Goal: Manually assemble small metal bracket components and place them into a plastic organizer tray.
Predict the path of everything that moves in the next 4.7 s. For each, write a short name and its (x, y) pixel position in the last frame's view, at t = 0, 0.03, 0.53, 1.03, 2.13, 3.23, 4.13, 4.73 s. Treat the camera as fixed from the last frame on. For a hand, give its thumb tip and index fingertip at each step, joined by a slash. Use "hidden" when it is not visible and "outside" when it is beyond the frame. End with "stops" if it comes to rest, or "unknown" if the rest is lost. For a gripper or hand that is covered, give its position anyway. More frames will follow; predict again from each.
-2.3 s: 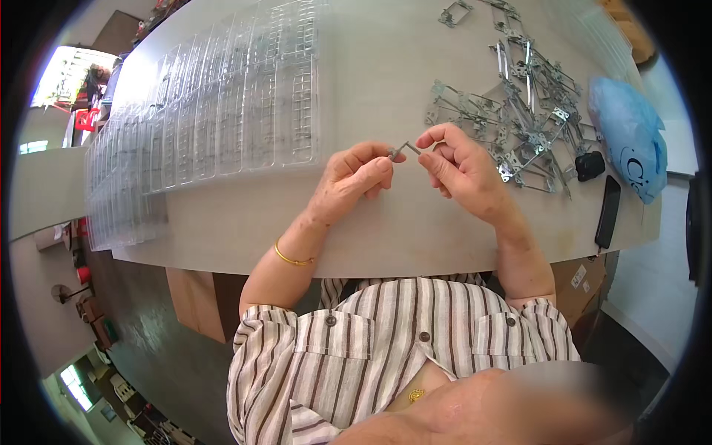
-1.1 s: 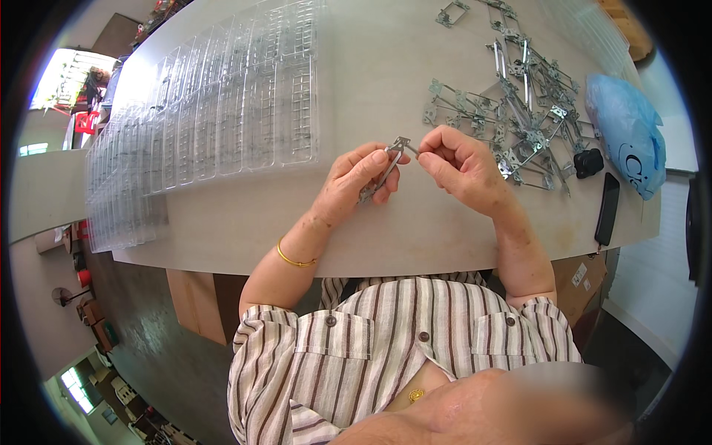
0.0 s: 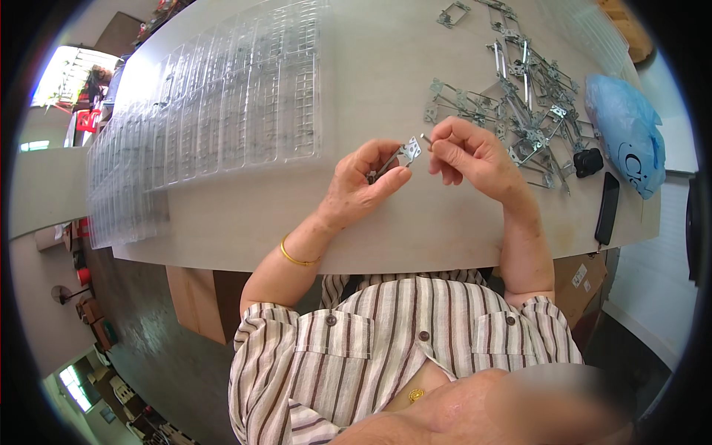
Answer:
small thin metal pin tool: (427, 139) (429, 138) (428, 131) (438, 120) (395, 149) (388, 185) (388, 179) (366, 189)
metal bracket with two rods: (394, 162) (395, 164) (406, 158) (419, 141) (227, 150) (159, 159) hidden hidden
left hand: (406, 171)/(404, 152) (406, 173)/(404, 152) (408, 170)/(403, 132) (388, 146)/(393, 135) (221, 132)/(220, 134) (167, 156)/(166, 162) (165, 148)/(160, 149) (334, 125)/(340, 116)
right hand: (433, 154)/(429, 158) (434, 149)/(430, 154) (435, 137)/(433, 142) (447, 122)/(445, 126) (401, 151)/(400, 153) (397, 186)/(399, 184) (394, 182)/(396, 181) (375, 194)/(374, 187)

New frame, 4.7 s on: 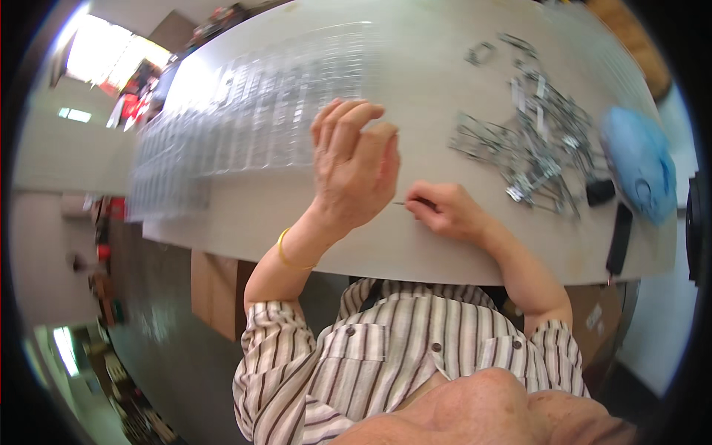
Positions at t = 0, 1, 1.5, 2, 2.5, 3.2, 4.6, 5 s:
small thin metal pin tool: (405, 204) (383, 267) (388, 259) (386, 258) (386, 256) (407, 261) (474, 156) (467, 157)
metal bracket with two rods: (469, 149) (469, 149) (469, 149) (469, 149) (504, 135) (437, 179) (450, 179) (449, 170)
left hand: (384, 137)/(391, 128) (499, 135)/(505, 124) (472, 131)/(479, 117) (489, 146)/(495, 124) (500, 134)/(498, 130) (448, 193)/(441, 190) (454, 167)/(463, 153) (457, 179)/(459, 157)
right hand: (412, 208)/(412, 203) (399, 267)/(407, 262) (405, 262)/(406, 256) (400, 260)/(402, 256) (400, 258)/(405, 253) (415, 267)/(417, 259) (484, 163)/(484, 161) (476, 165)/(475, 157)

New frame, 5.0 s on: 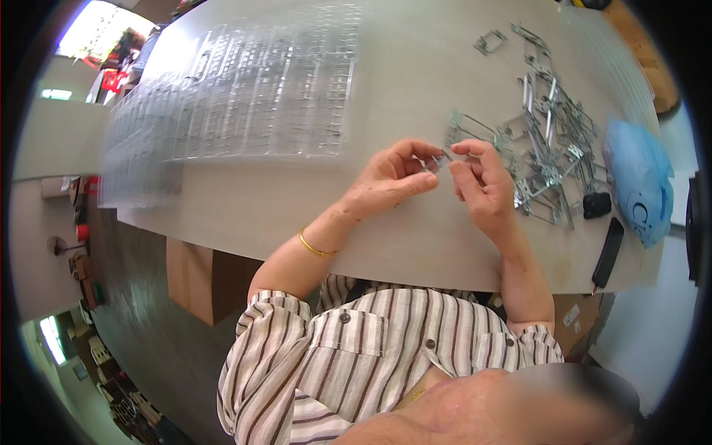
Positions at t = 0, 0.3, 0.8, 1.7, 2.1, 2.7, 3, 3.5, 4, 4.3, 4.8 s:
small thin metal pin tool: (447, 155) (452, 168) (451, 175) (472, 157) (453, 161) (458, 175) (456, 176) (454, 172) stops
metal bracket with two rods: (426, 168) (424, 180) (431, 186) (422, 176) (428, 175) (437, 191) (433, 195) (445, 222) (426, 176) (440, 176) (437, 176)
left hand: (434, 179)/(439, 152) (442, 189)/(443, 163) (445, 198)/(445, 174) (423, 161)/(436, 155) (423, 159)/(436, 155) (446, 198)/(447, 179) (447, 206)/(442, 185) (452, 228)/(452, 210) (425, 157)/(424, 168) (435, 177)/(429, 177) (434, 178)/(425, 180)
right hand: (457, 164)/(457, 156) (460, 172)/(452, 162) (459, 176)/(456, 171) (481, 163)/(477, 158) (463, 170)/(457, 163) (467, 176)/(457, 166) (464, 176)/(456, 179) (473, 175)/(473, 177) (460, 177)/(455, 168) (456, 180)/(454, 177) (458, 181)/(458, 185)

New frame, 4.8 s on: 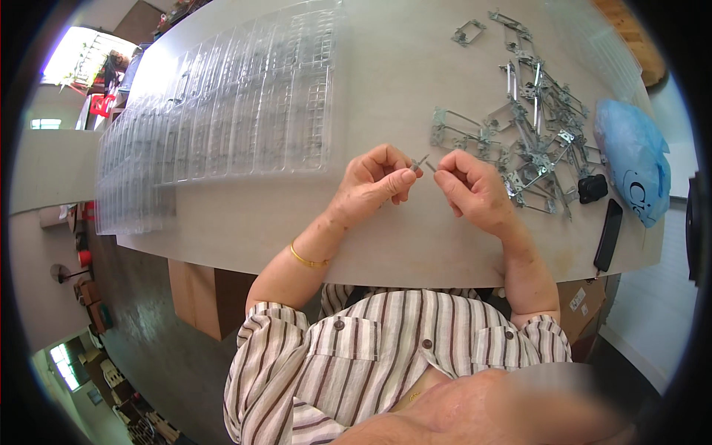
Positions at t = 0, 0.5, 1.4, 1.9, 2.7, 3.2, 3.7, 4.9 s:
small thin metal pin tool: (431, 167) (428, 173) (447, 147) (429, 163) (432, 173) (450, 147) (431, 161) (431, 161)
metal bracket with two rods: (412, 170) (405, 192) (399, 167) (411, 163) (412, 186) (404, 161) (409, 162) (398, 169)
left hand: (412, 174)/(405, 177) (409, 169)/(413, 180) (398, 171)/(414, 146) (405, 164)/(422, 168) (425, 195)/(424, 178) (399, 156)/(419, 166) (401, 160)/(420, 168) (396, 151)/(418, 167)
right hand: (439, 175)/(440, 179) (434, 184)/(435, 179) (452, 154)/(448, 159) (438, 173)/(437, 174) (439, 178)/(437, 180) (455, 157)/(455, 160) (440, 171)/(439, 169) (442, 167)/(440, 170)

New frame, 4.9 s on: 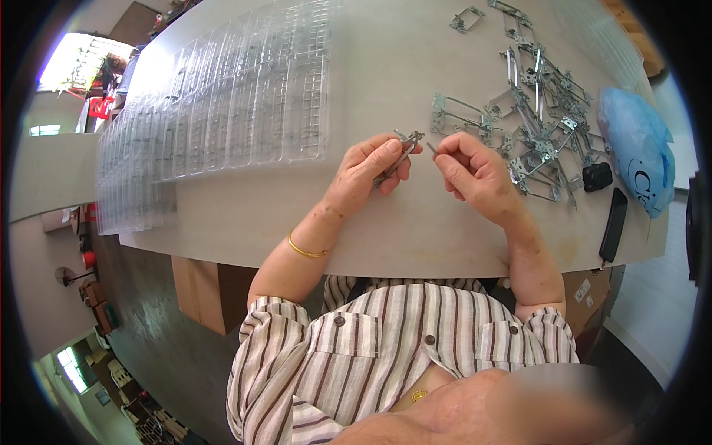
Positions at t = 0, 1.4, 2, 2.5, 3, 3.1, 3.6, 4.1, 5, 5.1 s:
small thin metal pin tool: (432, 148) (445, 138) (455, 145) (432, 162) (432, 156) (429, 150) (428, 144) (435, 147) (423, 163) (423, 164)
metal bracket with two rods: (398, 157) (427, 162) (423, 137) (413, 145) (412, 138) (407, 137) (401, 142) (315, 120) (187, 83) (187, 81)
left hand: (395, 139)/(419, 154) (418, 165)/(429, 158) (407, 153)/(399, 113) (424, 166)/(420, 150) (408, 153)/(406, 150) (402, 152)/(401, 149) (400, 159)/(396, 154) (308, 113)/(308, 110) (184, 85)/(186, 82) (185, 84)/(188, 82)
right hand: (443, 153)/(441, 157) (458, 145)/(449, 146) (455, 155)/(456, 147) (436, 169)/(436, 161) (435, 163)/(436, 155) (436, 158)/(438, 151) (434, 153)/(436, 147) (440, 153)/(442, 152) (427, 170)/(431, 167) (427, 170)/(431, 168)

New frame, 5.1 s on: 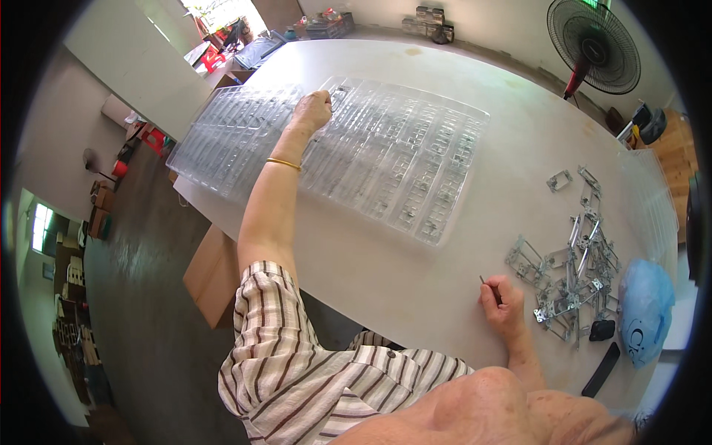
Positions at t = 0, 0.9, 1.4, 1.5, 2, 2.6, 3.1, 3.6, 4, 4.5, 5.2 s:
small thin metal pin tool: (483, 280) (479, 290) (469, 293) (459, 298) (443, 304) (447, 298) (494, 277) (507, 264) stops
metal bracket with two rods: (531, 255) (531, 255) (531, 255) (531, 255) (525, 252) (533, 247) (492, 257) (497, 264) (498, 261) (493, 272) (492, 258)
left hand: (327, 105)/(329, 104) (334, 114)/(335, 111) (455, 166)/(461, 157) (498, 233)/(506, 228) (511, 249)/(517, 236) (521, 263)/(524, 246) (481, 266)/(487, 254) (491, 261)/(487, 269) (489, 265)/(485, 264) (486, 276)/(485, 274) (486, 255)/(483, 265)
right hand: (483, 287)/(487, 286) (479, 296)/(483, 294) (469, 300)/(474, 296) (462, 304)/(467, 300) (447, 311)/(454, 309) (453, 306)/(457, 303) (497, 285)/(494, 285) (509, 270)/(506, 272) (508, 272)/(507, 272) (509, 270)/(501, 269) (510, 270)/(508, 271)

